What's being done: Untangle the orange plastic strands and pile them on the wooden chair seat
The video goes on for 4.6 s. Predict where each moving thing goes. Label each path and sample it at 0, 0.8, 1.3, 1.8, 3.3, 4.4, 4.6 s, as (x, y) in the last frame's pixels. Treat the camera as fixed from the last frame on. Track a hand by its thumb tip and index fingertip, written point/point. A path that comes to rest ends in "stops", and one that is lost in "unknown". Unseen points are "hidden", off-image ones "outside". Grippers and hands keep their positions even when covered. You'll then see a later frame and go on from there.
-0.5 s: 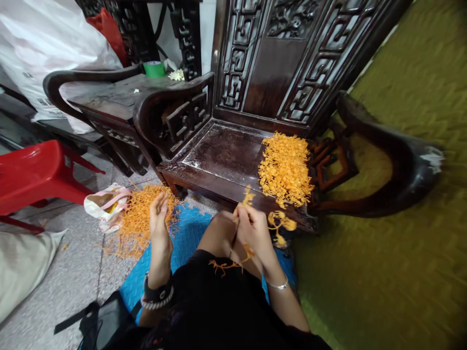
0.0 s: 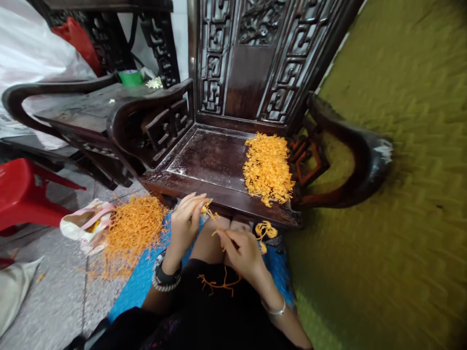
branched orange plastic strand: (228, 243) (286, 242) (308, 249) (339, 259) (232, 236) (233, 263) (237, 267)
small orange plastic sprig: hidden hidden (220, 216) (249, 167) (241, 167) stops
left hand: (202, 203)/(212, 198) (278, 216)/(277, 222) (238, 208)/(241, 213) (276, 186)/(283, 179) (229, 226)/(241, 234) (242, 254)/(231, 272) (239, 256)/(225, 273)
right hand: (220, 231)/(224, 249) (288, 220)/(291, 241) unknown

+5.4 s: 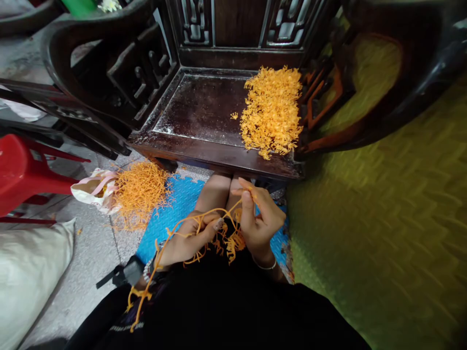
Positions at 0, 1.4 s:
branched orange plastic strand: (215, 224) (210, 201)
left hand: (220, 220)/(207, 237) (207, 193)/(205, 208)

